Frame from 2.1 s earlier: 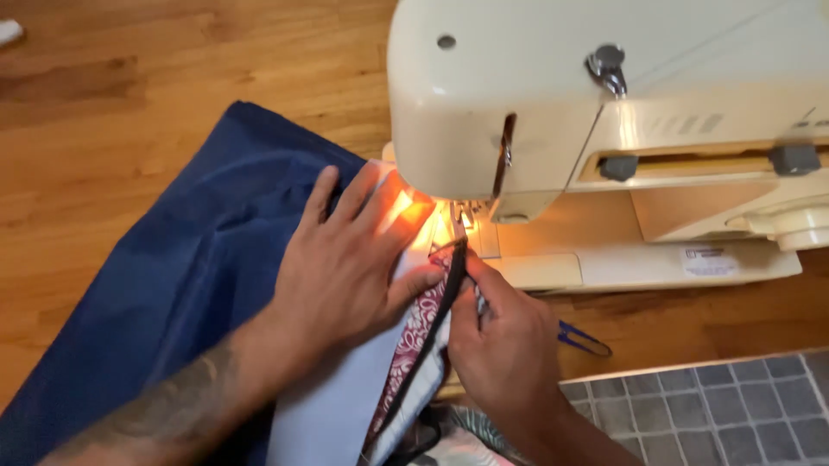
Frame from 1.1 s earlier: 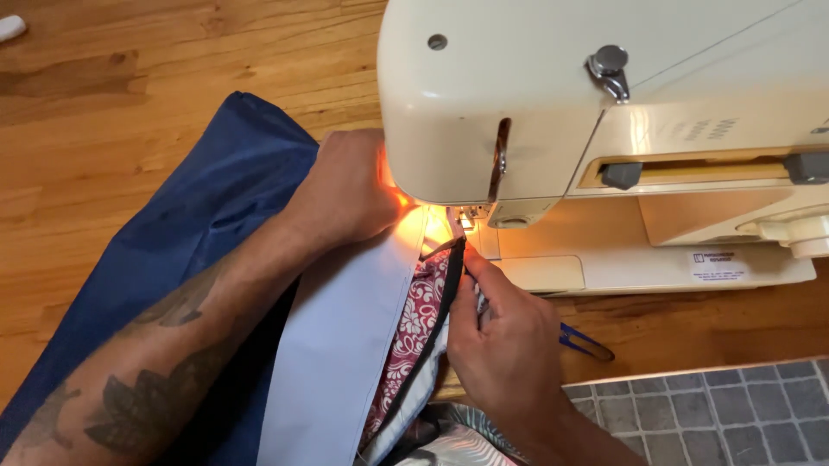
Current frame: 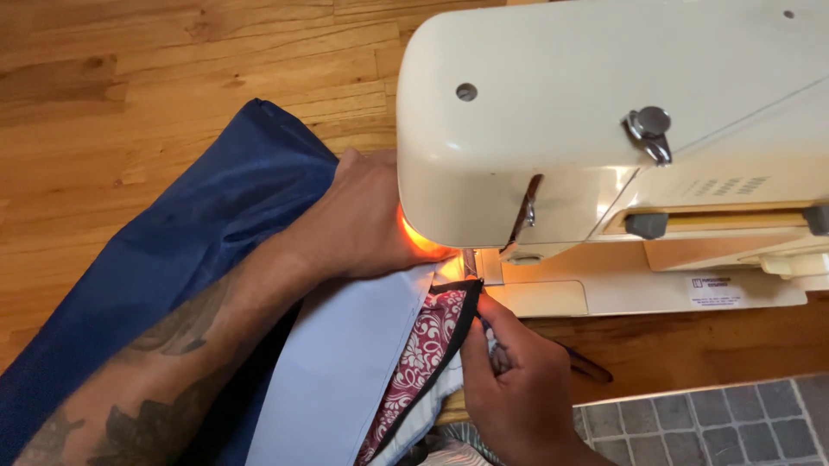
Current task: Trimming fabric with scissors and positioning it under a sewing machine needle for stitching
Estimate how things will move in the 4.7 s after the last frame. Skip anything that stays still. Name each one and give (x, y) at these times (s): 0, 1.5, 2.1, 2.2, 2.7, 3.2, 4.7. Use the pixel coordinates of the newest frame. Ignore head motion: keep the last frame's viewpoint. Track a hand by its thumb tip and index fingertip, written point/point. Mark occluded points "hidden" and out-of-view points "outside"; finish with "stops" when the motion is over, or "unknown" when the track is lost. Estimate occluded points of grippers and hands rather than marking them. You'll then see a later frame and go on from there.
navy fabric piece with light blue panel and floral lining: (315, 337) (330, 336) (329, 331) (328, 333) (323, 338) (311, 339) (328, 363)
left hand: (454, 246)/(432, 222) (465, 285)/(462, 188) (464, 286)/(463, 184) (465, 285)/(463, 186) (472, 280)/(466, 192) (474, 268)/(446, 195) (454, 261)/(442, 187)
right hand: (473, 325)/(460, 310) (490, 340)/(504, 316) (484, 338)/(485, 307) (480, 339)/(481, 312) (532, 302)/(530, 317) (576, 238)/(569, 210) (485, 359)/(465, 323)

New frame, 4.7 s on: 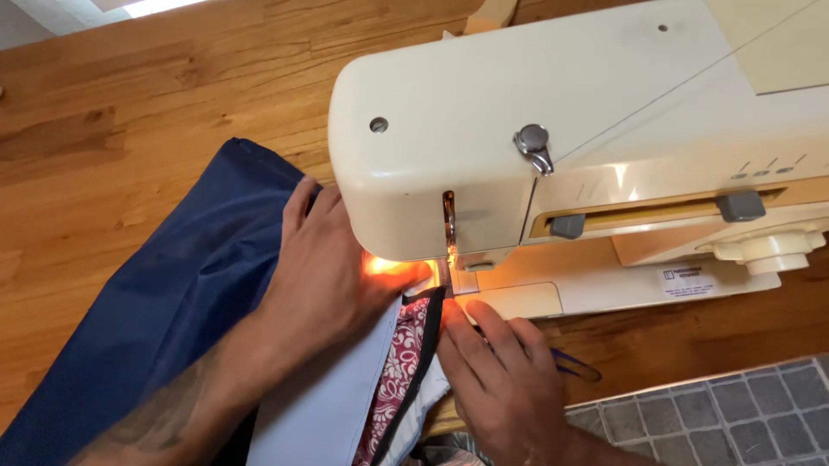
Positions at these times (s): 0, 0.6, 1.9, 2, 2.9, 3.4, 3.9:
navy fabric piece with light blue panel and floral lining: (306, 378) (295, 399) (292, 368) (291, 365) (295, 348) (297, 344) (296, 338)
left hand: (423, 271)/(406, 203) (405, 305)/(397, 255) (410, 287)/(356, 258) (407, 282)/(358, 252) (403, 265)/(369, 228) (410, 266)/(365, 227) (411, 261)/(366, 222)
right hand: (456, 363)/(438, 330) (445, 364)/(431, 324) (453, 343)/(430, 305) (455, 336)/(430, 302) (466, 336)/(431, 290) (449, 349)/(434, 300) (451, 345)/(434, 299)

